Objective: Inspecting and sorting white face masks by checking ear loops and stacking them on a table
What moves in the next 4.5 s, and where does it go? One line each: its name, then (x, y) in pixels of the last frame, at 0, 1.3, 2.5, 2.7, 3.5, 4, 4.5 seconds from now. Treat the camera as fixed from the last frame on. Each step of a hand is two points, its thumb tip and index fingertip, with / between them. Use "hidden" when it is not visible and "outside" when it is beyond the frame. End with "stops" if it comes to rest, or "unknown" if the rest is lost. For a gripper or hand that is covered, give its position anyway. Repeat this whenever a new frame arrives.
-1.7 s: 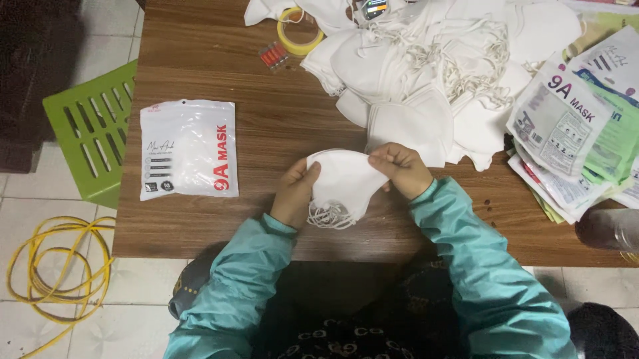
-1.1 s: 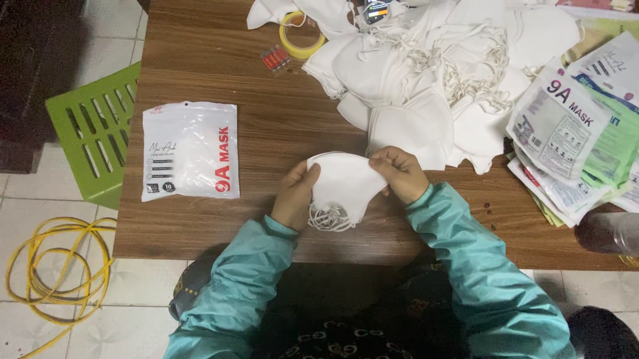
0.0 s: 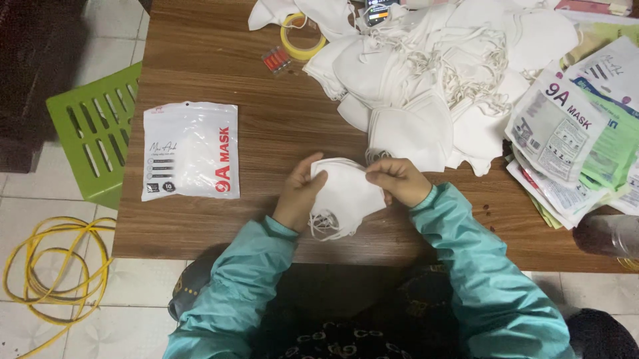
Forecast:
stack of white face masks: (344, 193) (348, 195) (335, 155) (334, 155) (345, 176) (337, 174) (300, 150)
left hand: (326, 175)/(321, 157) (334, 180)/(330, 165) (308, 164)/(310, 156) (302, 157)/(307, 153) (313, 157)/(322, 151) (313, 158)/(321, 152) (267, 141)/(275, 138)
right hand: (369, 177)/(364, 176) (369, 171)/(366, 168) (445, 129)/(444, 125) (456, 129)/(456, 127) (369, 161)/(367, 159) (367, 156)/(363, 152) (331, 205)/(339, 160)

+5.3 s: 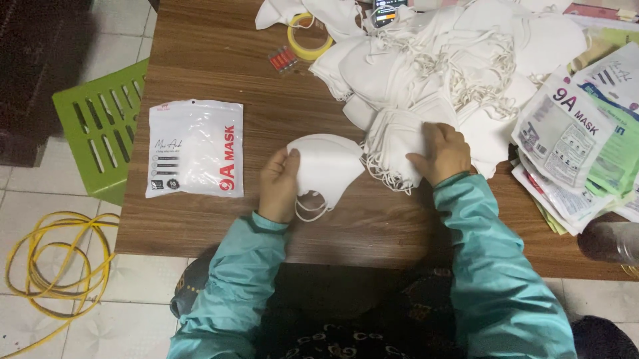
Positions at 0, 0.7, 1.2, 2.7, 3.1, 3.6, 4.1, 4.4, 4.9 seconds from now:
stack of white face masks: (326, 170) (330, 172) (328, 171) (338, 177) (337, 176) (337, 177) (330, 175) (344, 188) (347, 185)
white face mask: hidden (405, 147) (383, 173) hidden hidden hidden hidden hidden hidden
white face mask: hidden hidden hidden (402, 146) (402, 146) (403, 150) (370, 187) (356, 194) hidden
left hand: (294, 151)/(302, 148) (301, 154)/(309, 152) (308, 157)/(315, 155) (317, 161)/(325, 157) (317, 161)/(324, 157) (315, 162)/(323, 158) (318, 162)/(325, 158) (330, 166)/(338, 163) (330, 167)/(336, 162)
right hand: (410, 157)/(426, 125) (410, 153)/(419, 135) (391, 155)/(399, 146) (407, 153)/(419, 135) (407, 153)/(414, 139) (408, 149)/(417, 142) (373, 170)/(379, 161) (354, 178)/(357, 171) (388, 152)/(403, 139)

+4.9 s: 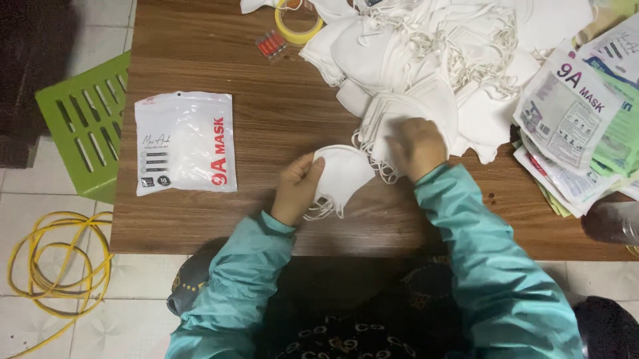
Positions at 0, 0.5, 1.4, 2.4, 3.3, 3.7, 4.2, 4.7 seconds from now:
stack of white face masks: (340, 177) (339, 175) (332, 177) (344, 179) (332, 174) (344, 179) (343, 178) (325, 167)
white face mask: (395, 135) (398, 133) (357, 181) hidden hidden hidden hidden hidden
white face mask: hidden hidden hidden (397, 133) (358, 177) hidden hidden hidden
white face mask: hidden hidden hidden hidden hidden hidden (398, 131) (373, 161)
right hand: (383, 139)/(398, 126) (407, 141)/(414, 123) (356, 177)/(355, 154) (408, 146)/(416, 119) (364, 164)/(367, 155) (356, 154)/(361, 145) (411, 139)/(422, 115) (383, 149)/(389, 140)

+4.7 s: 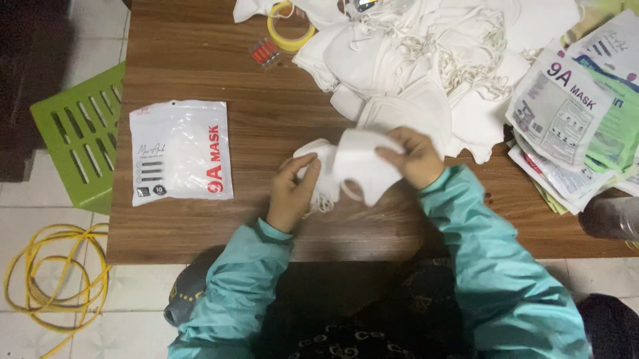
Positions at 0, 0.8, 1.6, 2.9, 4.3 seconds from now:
stack of white face masks: (319, 170) (325, 198) (349, 202) (353, 198) (362, 202)
white face mask: hidden (389, 129) (386, 170) hidden hidden
left hand: (317, 163)/(317, 154) (307, 183)/(312, 182) (332, 181)/(333, 174) (316, 175)/(334, 173) (343, 189)/(344, 176)
right hand: (376, 150)/(382, 141) (406, 138)/(416, 113) (407, 156)/(408, 147) (376, 170)/(380, 163) (367, 193)/(373, 183)

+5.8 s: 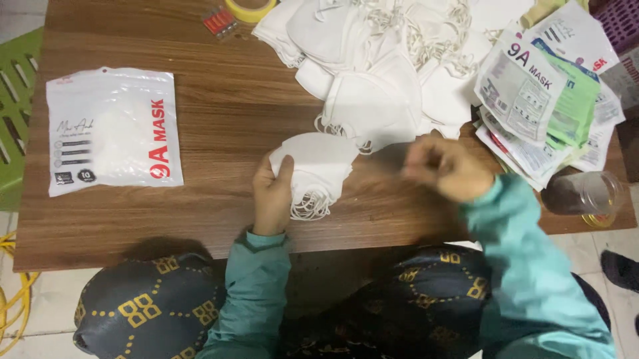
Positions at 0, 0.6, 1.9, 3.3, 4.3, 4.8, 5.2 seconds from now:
white face mask: hidden hidden (359, 103) (340, 147) hidden hidden hidden
white face mask: hidden hidden hidden hidden (359, 109) (369, 90) (327, 151)
left hand: (289, 155)/(288, 146) (287, 158)/(286, 148) (295, 158)/(301, 155) (283, 156)/(289, 147) (268, 154)/(277, 148) (271, 156)/(280, 149) (272, 153)/(282, 146)
right hand: (404, 173)/(408, 162) (360, 139)/(355, 140) (342, 162)/(341, 152) (364, 134)/(367, 128) (366, 121)/(384, 93) (390, 89)/(397, 82) (340, 142)/(344, 136)

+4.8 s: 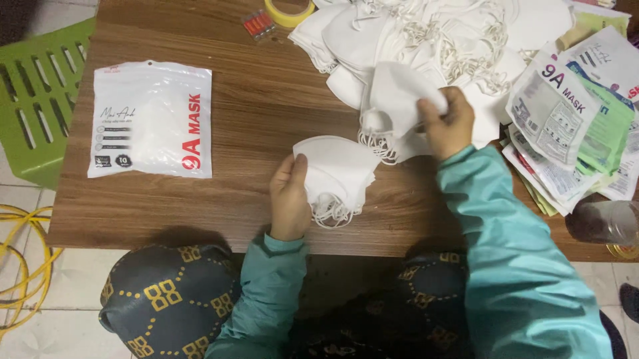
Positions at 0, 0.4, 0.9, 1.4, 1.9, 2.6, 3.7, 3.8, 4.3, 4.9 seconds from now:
stack of white face masks: (335, 174) (336, 177) (348, 180) (346, 182) (340, 180) (346, 180) (347, 180) (346, 180) (342, 180) (338, 181)
white face mask: (401, 100) (355, 156) hidden hidden hidden hidden hidden hidden hidden hidden
white face mask: hidden hidden (390, 118) (393, 121) (381, 141) hidden hidden hidden hidden hidden
white face mask: hidden hidden hidden hidden hidden (392, 118) (404, 100) (395, 118) (360, 179) (361, 176)
left hand: (302, 155)/(310, 150) (303, 153)/(312, 147) (321, 159)/(329, 153) (323, 161)/(328, 156) (320, 158)/(326, 154) (325, 162)/(328, 156) (325, 162)/(328, 155) (325, 163)/(328, 156) (319, 159)/(323, 151) (318, 158)/(324, 150)
right hand: (422, 101)/(430, 94) (370, 148)/(373, 143) (396, 117)/(407, 107) (419, 118)/(423, 106) (413, 134)/(417, 126) (391, 135)/(398, 123) (446, 104)/(456, 100) (434, 116)/(441, 113) (387, 168)/(391, 162) (394, 163)/(393, 157)

